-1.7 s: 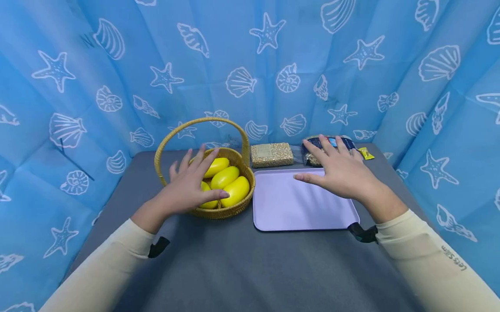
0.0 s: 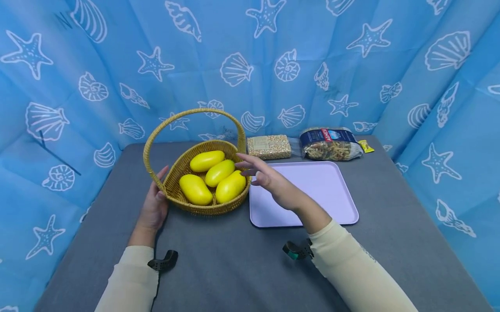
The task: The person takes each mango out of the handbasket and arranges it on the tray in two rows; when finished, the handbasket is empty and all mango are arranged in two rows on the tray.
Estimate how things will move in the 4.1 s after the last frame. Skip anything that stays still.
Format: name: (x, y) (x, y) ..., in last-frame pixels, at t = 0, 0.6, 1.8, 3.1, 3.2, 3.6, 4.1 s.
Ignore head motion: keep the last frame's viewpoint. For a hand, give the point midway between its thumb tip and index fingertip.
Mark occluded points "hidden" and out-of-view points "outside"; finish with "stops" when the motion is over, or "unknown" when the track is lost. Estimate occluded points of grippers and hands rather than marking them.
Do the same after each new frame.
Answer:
yellow mango: (195, 189) (195, 189) (187, 190) (228, 176) (235, 176) (267, 166) (281, 169)
left hand: (171, 175) (182, 183) stops
right hand: (250, 162) (222, 162) (190, 189) (234, 178) (242, 178) (272, 169) (287, 169)

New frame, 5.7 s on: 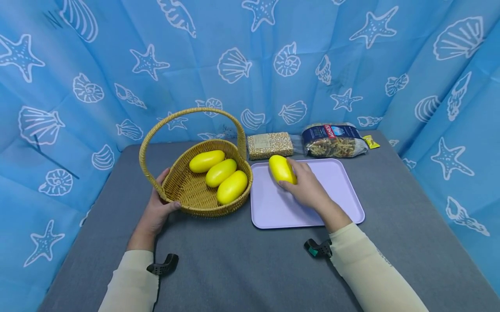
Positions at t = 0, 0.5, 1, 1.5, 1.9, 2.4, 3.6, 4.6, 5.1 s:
yellow mango: (232, 187) (232, 187) (232, 187) (232, 187) (232, 187) (232, 187) (217, 196) (214, 182) (234, 181)
right hand: (290, 169) (293, 158) (296, 148) (286, 155) (266, 168) (243, 155) (219, 195) (220, 182) (242, 181)

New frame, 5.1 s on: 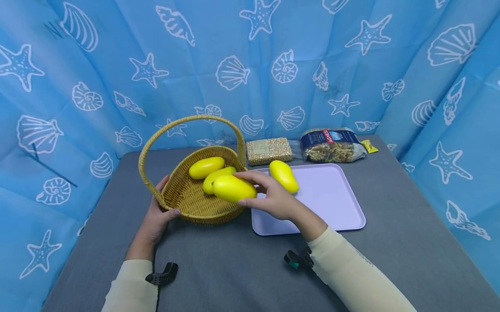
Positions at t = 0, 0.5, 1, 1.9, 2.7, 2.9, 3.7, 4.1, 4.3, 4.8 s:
yellow mango: (234, 189) (259, 186) (292, 172) (318, 173) stops
right hand: (242, 187) (265, 186) (298, 171) (324, 172) (322, 171) (322, 171) (323, 170) (326, 165) (325, 160) (326, 151)

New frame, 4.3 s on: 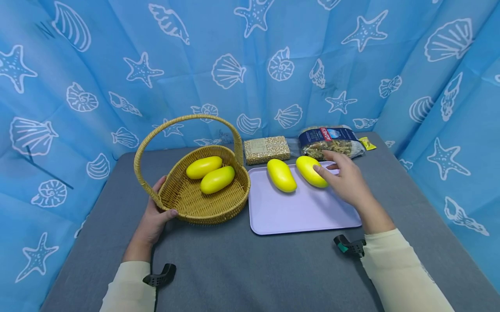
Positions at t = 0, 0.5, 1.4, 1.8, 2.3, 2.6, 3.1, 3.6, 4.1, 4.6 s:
yellow mango: (217, 179) (217, 179) (217, 179) (217, 179) (217, 179) (217, 179) (215, 181) (209, 191) (207, 194) (205, 183)
right hand: (323, 158) (323, 149) (284, 170) (255, 170) (232, 160) (224, 158) (210, 173) (213, 187) (213, 193) (211, 183)

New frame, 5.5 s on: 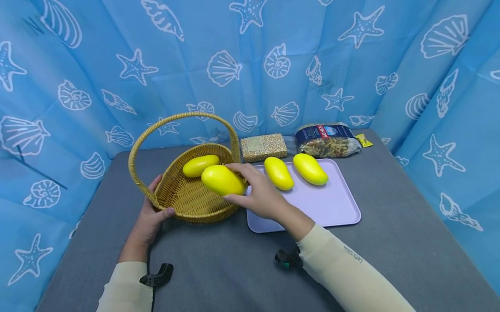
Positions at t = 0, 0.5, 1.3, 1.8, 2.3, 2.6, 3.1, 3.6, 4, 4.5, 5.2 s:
yellow mango: (224, 181) (254, 191) (284, 202) (287, 203) (287, 202) (288, 203) (291, 205) stops
right hand: (230, 181) (259, 190) (290, 200) (295, 201) (296, 201) (295, 202) (298, 204) (297, 205) (297, 196) (292, 186) (276, 166)

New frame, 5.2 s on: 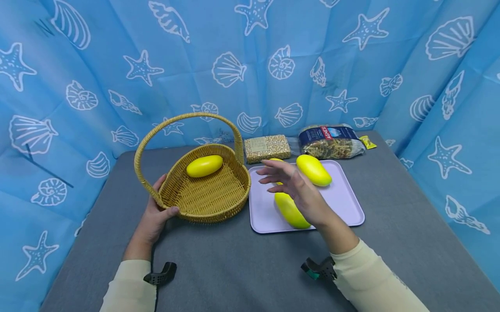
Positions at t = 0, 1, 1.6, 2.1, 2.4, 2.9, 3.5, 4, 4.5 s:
yellow mango: (205, 166) (205, 166) (205, 166) (201, 166) (199, 172) (197, 186) (193, 182) (195, 173) (209, 173)
right hand: (280, 166) (228, 156) (213, 152) (202, 155) (199, 167) (202, 181) (199, 181) (202, 172) (217, 174)

